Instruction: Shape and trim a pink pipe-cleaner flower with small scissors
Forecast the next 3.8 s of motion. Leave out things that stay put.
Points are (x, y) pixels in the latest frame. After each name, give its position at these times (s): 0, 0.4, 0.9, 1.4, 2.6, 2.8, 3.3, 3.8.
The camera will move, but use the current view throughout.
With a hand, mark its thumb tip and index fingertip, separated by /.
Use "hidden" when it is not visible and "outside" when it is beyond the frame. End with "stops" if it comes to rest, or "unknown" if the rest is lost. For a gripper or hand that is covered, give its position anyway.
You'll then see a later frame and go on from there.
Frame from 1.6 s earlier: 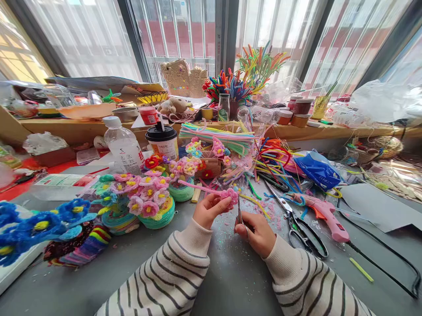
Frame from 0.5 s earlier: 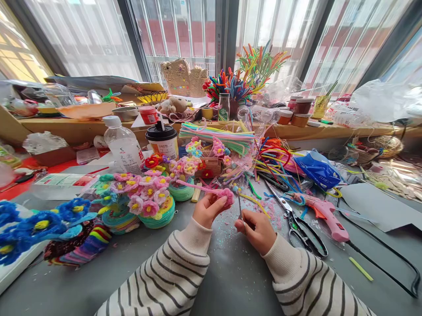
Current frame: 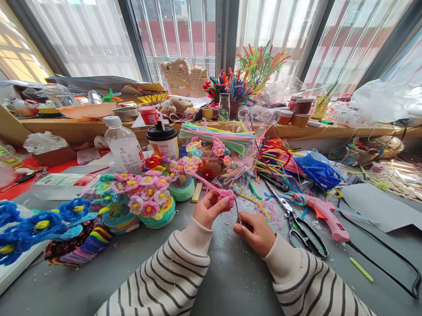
left hand: (231, 199)/(226, 194) (229, 198)/(225, 192) (230, 199)/(224, 191) (230, 199)/(223, 194) (224, 194)/(218, 190) (224, 194)/(217, 190) (231, 200)/(223, 195) (231, 201)/(224, 196)

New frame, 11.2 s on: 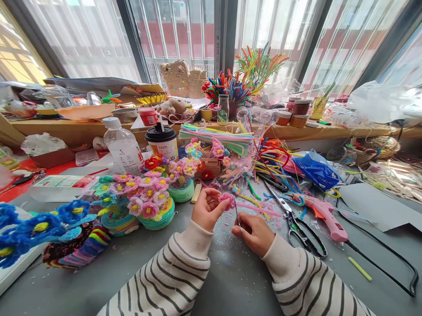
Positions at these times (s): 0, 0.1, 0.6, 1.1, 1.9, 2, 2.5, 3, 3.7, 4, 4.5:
pink pipe-cleaner flower: (228, 200) (228, 200) (228, 199) (228, 199) (210, 190) (210, 191) (211, 191) (221, 196) (221, 195) (227, 199) (229, 200)
small silver scissors: (238, 219) (238, 219) (238, 218) (239, 216) (252, 218) (250, 220) (256, 200) (248, 207) (246, 210) stops
left hand: (229, 202)/(218, 194) (229, 202)/(218, 195) (229, 201)/(218, 195) (229, 201)/(218, 194) (212, 191)/(200, 187) (212, 192)/(201, 187) (213, 193)/(203, 188) (221, 194)/(209, 190) (223, 196)/(218, 193) (229, 200)/(221, 197) (231, 202)/(222, 200)
right hand: (228, 229)/(240, 234) (229, 229)/(242, 235) (231, 224)/(245, 233) (231, 224)/(244, 233) (254, 208)/(260, 234) (254, 216)/(256, 238) (257, 205)/(253, 218) (241, 214)/(246, 216) (248, 213)/(246, 214) stops

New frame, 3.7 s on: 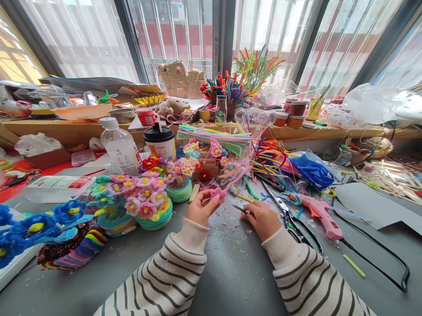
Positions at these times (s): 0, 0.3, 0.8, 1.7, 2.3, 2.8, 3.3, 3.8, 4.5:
pink pipe-cleaner flower: (219, 195) (224, 198) (226, 199) (223, 197) (230, 202) (234, 207) stops
left hand: (221, 196)/(216, 192) (227, 199)/(219, 196) (228, 201)/(220, 200) (225, 198)/(217, 198) (233, 207)/(224, 204) (236, 212)/(227, 211) (237, 211)/(226, 211) (237, 212)/(224, 213) (238, 214)/(232, 210)
right hand: (245, 213)/(244, 213) (247, 214)/(245, 213) (247, 213)/(245, 214) (246, 213)/(245, 215) (245, 206)/(243, 201) (241, 210)/(239, 206) stops

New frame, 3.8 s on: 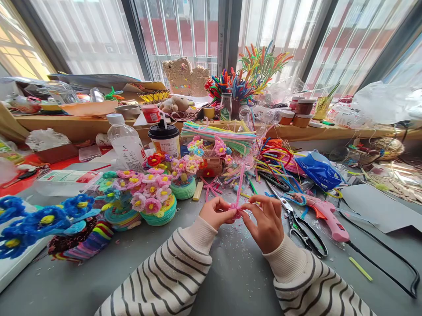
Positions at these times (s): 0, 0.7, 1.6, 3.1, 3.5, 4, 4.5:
left hand: (242, 211)/(228, 211) (243, 212)/(236, 208) (240, 211)/(231, 203) (242, 213)/(232, 209) (238, 206)/(230, 203) (240, 209)/(234, 206) (241, 210)/(232, 209)

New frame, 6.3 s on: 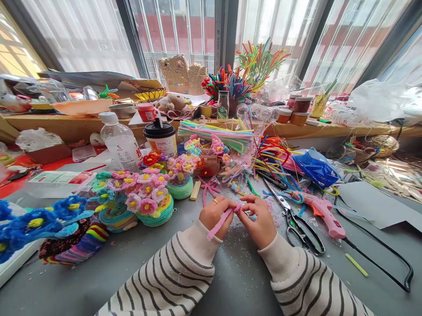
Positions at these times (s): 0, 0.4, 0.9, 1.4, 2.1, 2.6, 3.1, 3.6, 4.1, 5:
pink pipe-cleaner flower: (236, 208) (233, 202) (236, 200) (231, 203) (221, 193) (238, 210) (236, 208) (235, 211) (234, 206) (233, 209)
left hand: (234, 208)/(240, 209) (235, 204)/(231, 200) (236, 206)/(231, 198) (234, 203)/(231, 198) (223, 193)/(215, 190) (242, 211)/(235, 206) (239, 209)/(235, 205) stops
right hand: (238, 210)/(239, 214) (238, 207)/(238, 209) (241, 206)/(240, 213) (254, 197)/(241, 196) (243, 205)/(241, 206) (245, 203)/(239, 205) (241, 207)/(237, 205) (240, 210)/(236, 210) (242, 206)/(236, 203) (240, 213)/(239, 217)

